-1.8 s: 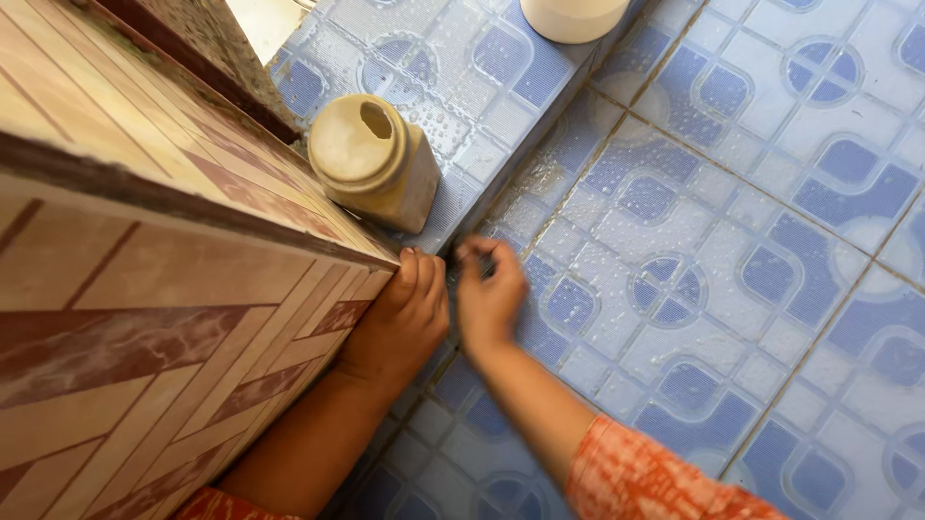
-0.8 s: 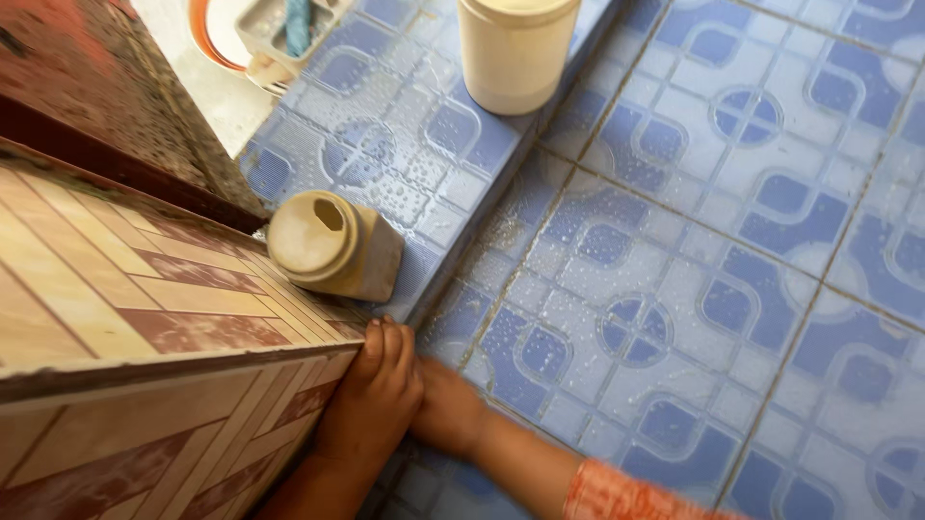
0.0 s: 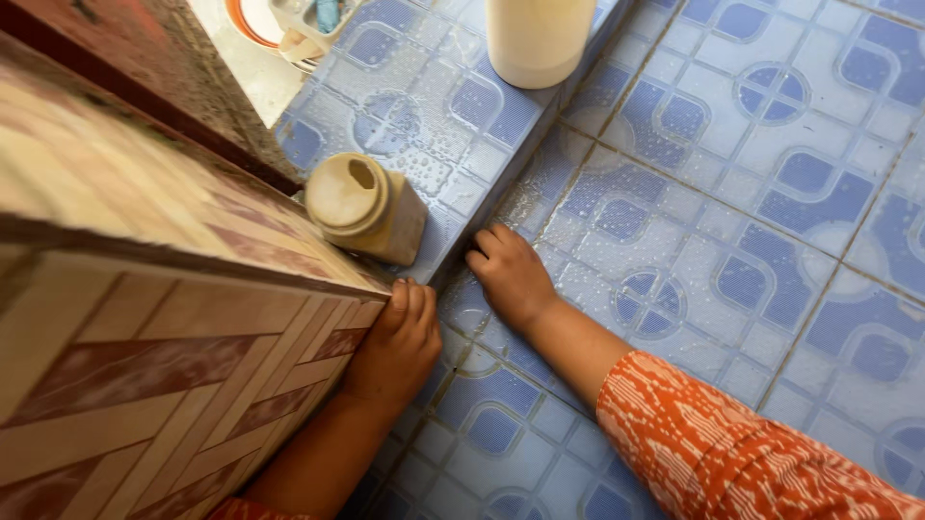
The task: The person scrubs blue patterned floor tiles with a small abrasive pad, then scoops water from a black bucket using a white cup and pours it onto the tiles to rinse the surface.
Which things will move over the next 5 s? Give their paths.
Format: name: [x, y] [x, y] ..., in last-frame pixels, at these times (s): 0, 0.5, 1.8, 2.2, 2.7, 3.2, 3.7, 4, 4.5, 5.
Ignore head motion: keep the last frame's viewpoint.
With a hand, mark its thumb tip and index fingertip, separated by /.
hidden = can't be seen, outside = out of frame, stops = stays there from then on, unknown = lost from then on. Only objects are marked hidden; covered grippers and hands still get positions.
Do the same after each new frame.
small steel wool scrubbing pad: hidden hidden hidden hidden hidden [511, 197] [470, 357] [627, 242] [588, 317] [753, 273]
left hand: [426, 326]/[412, 293] [428, 321]/[412, 298] [429, 318]/[413, 298] [429, 316]/[413, 295] [430, 318]/[414, 296] [429, 318]/[415, 295] [432, 319]/[418, 295] [428, 322]/[418, 295] [417, 332]/[412, 300] [387, 374]/[410, 307]
right hand: [474, 284]/[470, 276] [471, 295]/[467, 284] [487, 290]/[465, 272] [491, 297]/[461, 283] [495, 258]/[489, 248] [521, 220]/[509, 213] [485, 364]/[472, 355] [642, 260]/[619, 241] [627, 354]/[594, 313] [757, 315]/[736, 274]

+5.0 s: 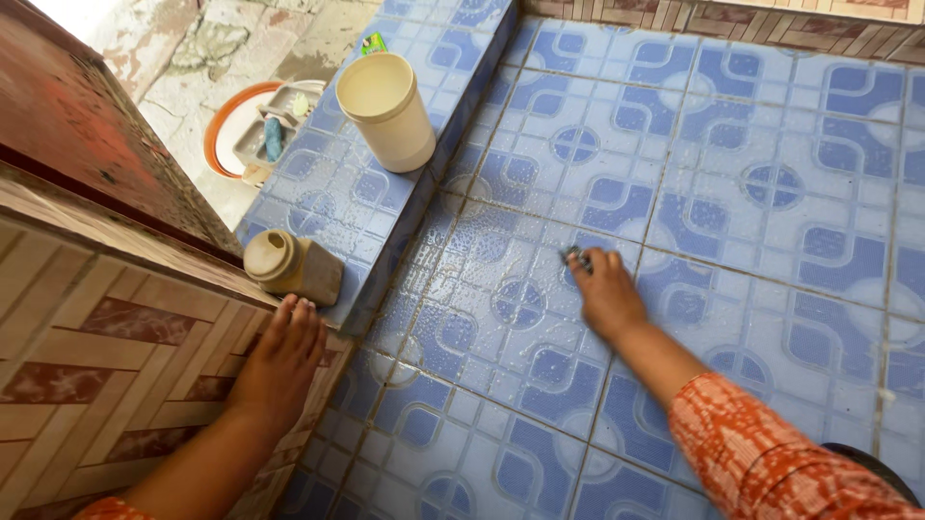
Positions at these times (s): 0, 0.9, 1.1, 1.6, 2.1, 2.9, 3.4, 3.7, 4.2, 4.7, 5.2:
small steel wool scrubbing pad: [575, 259] [627, 265] [520, 293] [513, 275] [383, 386] [381, 363] [627, 242] [515, 349] [698, 254] [573, 312] [605, 299]
left hand: [310, 370]/[323, 319] [313, 344]/[313, 308] [312, 345]/[317, 304] [323, 338]/[320, 302] [326, 336]/[318, 304] [329, 335]/[325, 305] [333, 333]/[330, 310] [347, 342]/[340, 323] [415, 376]/[407, 354] [395, 358]/[388, 341] [403, 242]/[395, 180]
right hand: [587, 287]/[566, 262] [634, 292]/[607, 271] [528, 317]/[510, 308] [511, 289]/[496, 283] [389, 384]/[376, 373] [384, 367]/[375, 356] [630, 259]/[606, 237] [532, 358]/[519, 339] [696, 274]/[684, 254] [599, 339]/[578, 308] [578, 262]/[577, 237]

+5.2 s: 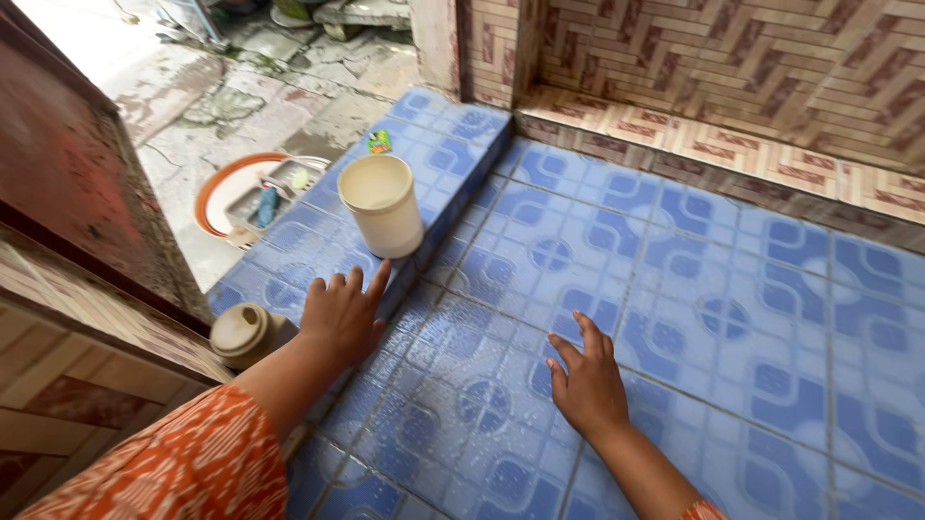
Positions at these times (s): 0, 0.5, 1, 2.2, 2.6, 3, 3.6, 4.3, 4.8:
small steel wool scrubbing pad: [570, 399] [604, 390] [604, 390] [604, 390] [604, 390] hidden hidden hidden hidden
white plastic cup: [382, 205] [392, 212] [448, 395] [505, 494] [462, 414] [409, 286] [450, 488] hidden outside
left hand: [379, 323]/[382, 262] [387, 236]/[376, 226] [399, 430]/[418, 419] outside/[449, 519] [444, 507]/[384, 404] [394, 506]/[347, 481] outside unknown
right hand: [550, 364]/[550, 339] [528, 369]/[522, 340] [474, 442]/[445, 449] outside/[549, 386] [451, 372]/[487, 359] [425, 219]/[455, 260] outside/[405, 451] unknown

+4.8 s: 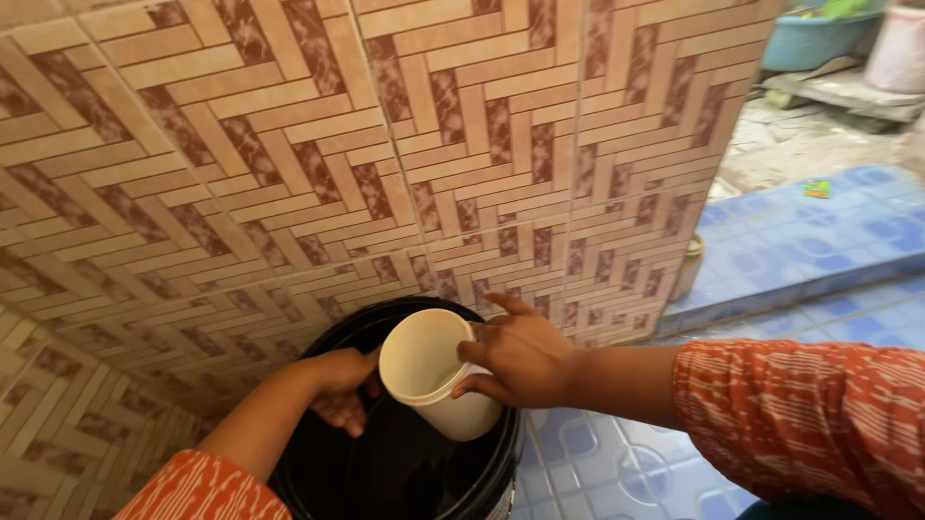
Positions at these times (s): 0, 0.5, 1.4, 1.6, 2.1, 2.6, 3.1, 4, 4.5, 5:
white plastic cup: [439, 373] [424, 377] [418, 415] [424, 419] [427, 423] [449, 454] [433, 434] [424, 398] [438, 337] [503, 336]
left hand: [386, 346]/[377, 393] [397, 377]/[408, 406] [439, 451]/[442, 401] [449, 461]/[462, 432] [393, 417]/[436, 379] [407, 447]/[447, 404] [392, 434]/[416, 388] [396, 395]/[419, 373] [393, 346]/[414, 301] [460, 336]/[478, 292]
right hand: [457, 397]/[471, 359] [457, 388]/[447, 351] [478, 375]/[455, 353] [470, 384]/[448, 365] [472, 385]/[456, 374] [499, 398]/[498, 394] [499, 403]/[500, 400] [448, 348]/[419, 307] [453, 351]/[463, 246] [501, 383]/[527, 264]

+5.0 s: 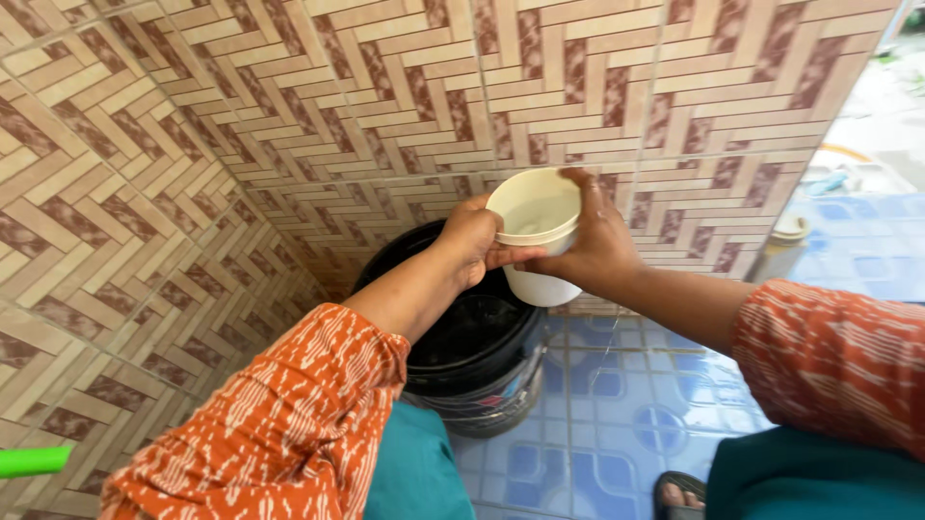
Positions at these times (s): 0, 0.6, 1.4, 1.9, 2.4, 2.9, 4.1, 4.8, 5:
white plastic cup: [536, 234] [587, 259] [821, 268] outside outside outside outside outside outside
beige square jar with holed lid: [782, 248] [782, 248] hidden hidden hidden hidden [765, 376] [771, 356] [772, 350]
left hand: [501, 228]/[526, 198] [539, 255]/[563, 216] [761, 235]/[795, 194] outside [827, 305]/[835, 295] [810, 269]/[844, 243] [748, 386]/[780, 377] [866, 278]/[853, 276] [851, 265]/[838, 267]
right hand: [524, 267]/[567, 171] [592, 288]/[623, 251] [835, 296]/[897, 269] outside outside outside outside outside outside

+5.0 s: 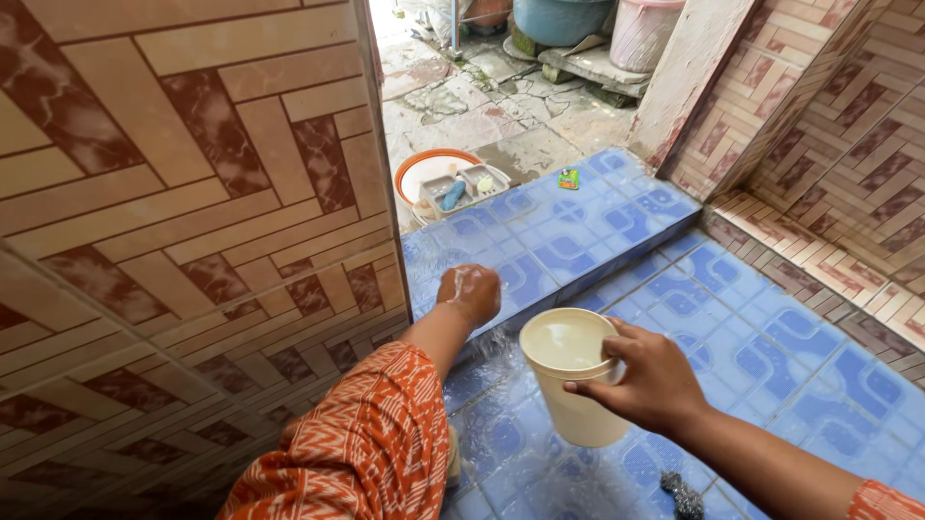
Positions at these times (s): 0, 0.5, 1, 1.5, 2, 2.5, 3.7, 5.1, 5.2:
white plastic cup: [575, 376] [559, 383] [602, 386] [613, 403] [610, 342] [674, 419] [664, 344] [623, 343] [617, 352]
left hand: [492, 286]/[486, 289] [481, 325]/[486, 314] [488, 296]/[492, 290] [496, 310]/[499, 307] [458, 323]/[455, 322] [471, 316]/[473, 309] [452, 282]/[453, 275] [593, 356]/[594, 301] [609, 354]/[593, 324]
right hand: [569, 389]/[604, 361] [545, 382]/[589, 364] [586, 383]/[635, 373] [588, 380]/[632, 372] [604, 336]/[649, 339] [662, 401]/[712, 405] [656, 316]/[687, 327] [634, 337]/[666, 341] [635, 345]/[660, 337]

